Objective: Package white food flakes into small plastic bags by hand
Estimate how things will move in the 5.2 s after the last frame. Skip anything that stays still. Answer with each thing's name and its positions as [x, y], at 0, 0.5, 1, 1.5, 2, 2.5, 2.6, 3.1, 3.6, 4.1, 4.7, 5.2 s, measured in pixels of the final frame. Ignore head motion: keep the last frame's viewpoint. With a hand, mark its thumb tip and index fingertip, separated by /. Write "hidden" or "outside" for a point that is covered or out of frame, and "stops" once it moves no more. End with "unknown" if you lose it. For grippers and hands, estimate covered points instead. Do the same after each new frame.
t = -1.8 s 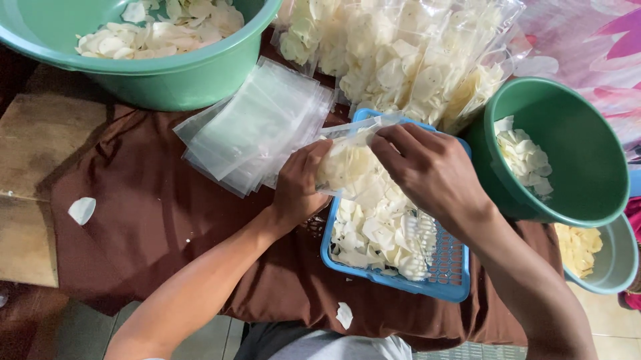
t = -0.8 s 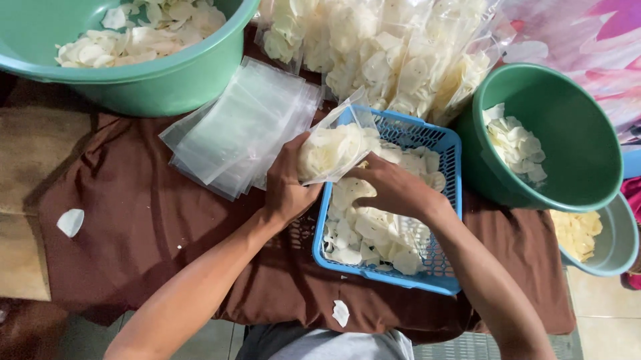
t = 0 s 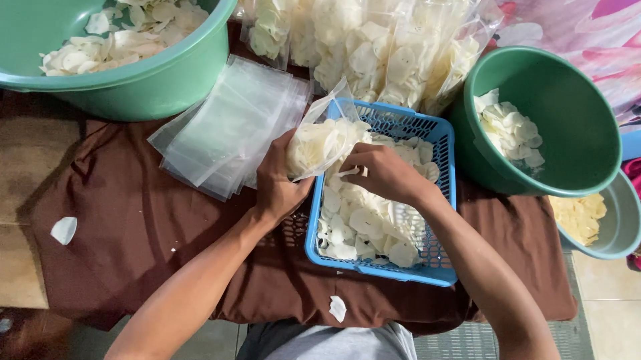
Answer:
clear plastic bag of white flakes: [320, 143] [327, 144] [328, 147] [327, 146] [327, 151] [321, 153] [322, 153] [304, 133] [315, 133] [318, 136] [322, 141] [325, 151]
left hand: [319, 165]/[299, 132] [319, 166]/[300, 133] [318, 168]/[302, 135] [317, 168]/[303, 135] [317, 174]/[299, 137] [318, 175]/[299, 137] [317, 175]/[298, 137] [306, 166]/[284, 129] [314, 164]/[297, 134] [315, 166]/[298, 135] stops
right hand: [346, 178]/[344, 173] [349, 168]/[354, 163] [342, 170]/[358, 174] [359, 146]/[356, 146] [353, 141]/[341, 129] [338, 127]/[349, 118] [340, 128]/[353, 121] [338, 100]/[365, 105] [329, 213]/[333, 179] [344, 156]/[338, 154] [354, 147]/[361, 146] [366, 132]/[359, 138]

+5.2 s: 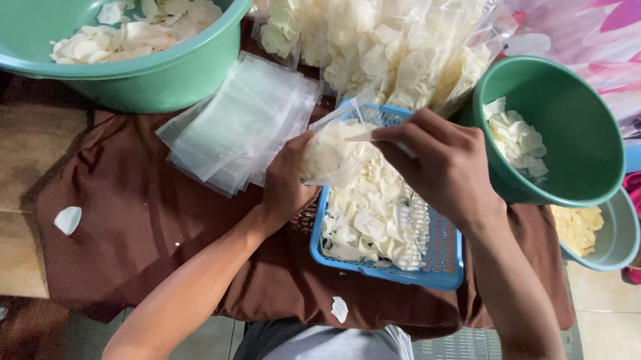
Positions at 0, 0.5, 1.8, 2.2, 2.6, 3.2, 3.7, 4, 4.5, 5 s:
clear plastic bag of white flakes: [335, 150] [334, 150] [338, 152] [329, 151] [313, 114] [320, 119] stops
left hand: [321, 172]/[314, 134] [324, 170]/[307, 134] [323, 172]/[314, 137] [319, 170]/[309, 131] [322, 156]/[291, 126] [323, 158]/[300, 128] stops
right hand: [382, 132]/[375, 137] [373, 136]/[359, 119] [366, 142]/[353, 138] [363, 136]/[344, 137] [395, 121]/[390, 116] [386, 167]/[387, 150] [360, 195]/[387, 182] [377, 153]/[377, 142] [373, 170]/[367, 153] [367, 168]/[366, 142]

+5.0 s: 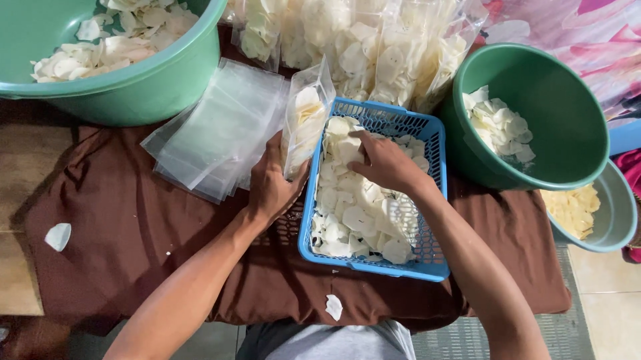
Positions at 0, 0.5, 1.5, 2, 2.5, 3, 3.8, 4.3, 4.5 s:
clear plastic bag of white flakes: [306, 120] [312, 124] [317, 148] [320, 145] [304, 115] [308, 117] stops
right hand: [355, 166]/[353, 140] [357, 166]/[357, 150] [342, 146]/[323, 145] [355, 138]/[331, 135] [374, 120]/[358, 116] [389, 260]/[394, 202] [385, 173]/[385, 162] [391, 157]/[388, 152] [395, 164]/[398, 161]

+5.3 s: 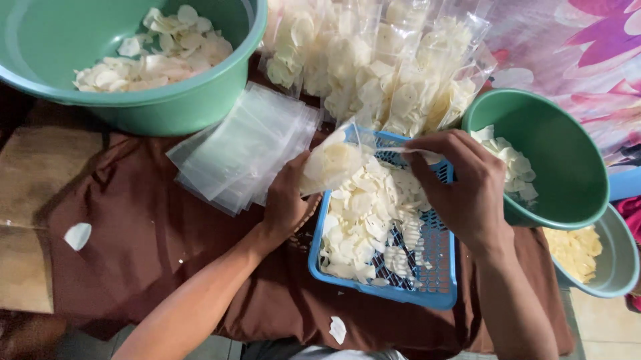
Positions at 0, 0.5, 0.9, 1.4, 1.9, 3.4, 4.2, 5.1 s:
clear plastic bag of white flakes: [334, 162] [340, 167] [340, 168] [339, 166] [337, 170] [321, 142] [322, 142] [331, 163]
right hand: [409, 153]/[403, 151] [371, 150]/[374, 157] [377, 161]/[368, 159] [374, 146]/[376, 151] [372, 163]/[376, 172] [368, 195]/[387, 177] [381, 168]/[372, 155] [374, 148]/[367, 142]

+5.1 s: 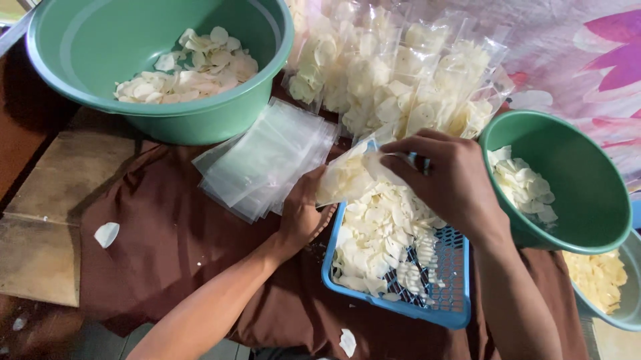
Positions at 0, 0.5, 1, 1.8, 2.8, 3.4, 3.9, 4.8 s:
clear plastic bag of white flakes: [347, 173] [348, 180] [347, 179] [344, 181] [333, 154] [335, 155] [337, 156] [352, 183]
round white food flake: [379, 165] [369, 180] [363, 181] hidden hidden hidden hidden hidden
round white food flake: hidden hidden hidden hidden hidden hidden [394, 173] [369, 189]
left hand: [339, 201]/[327, 167] [336, 203]/[330, 168] [336, 202]/[329, 167] [335, 204]/[330, 169] [337, 194]/[318, 164] [334, 194]/[320, 167] [334, 192]/[321, 169] [325, 199]/[324, 168]
right hand: [390, 159]/[384, 153] [360, 175]/[373, 180] [370, 174]/[369, 155] [361, 187]/[368, 177] [390, 155]/[392, 153] [348, 227]/[353, 219] [383, 173]/[385, 170] [377, 190]/[383, 178]

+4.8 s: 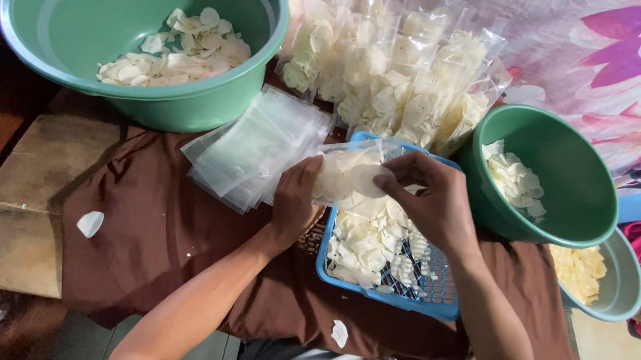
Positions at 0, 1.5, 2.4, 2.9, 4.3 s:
clear plastic bag of white flakes: [353, 173] [334, 132] [370, 97] [398, 91] [398, 91]
empty clear plastic bag: [256, 143] [256, 143] [256, 143] [256, 143] [342, 152]
left hand: [323, 189]/[323, 157] [327, 173]/[299, 146] [330, 122]/[331, 100] [336, 115]/[332, 88] [341, 127]/[340, 124]
right hand: [379, 180]/[385, 169] [373, 175]/[378, 138] [361, 303]/[342, 277] [352, 300]/[346, 281] [362, 156]/[374, 128]

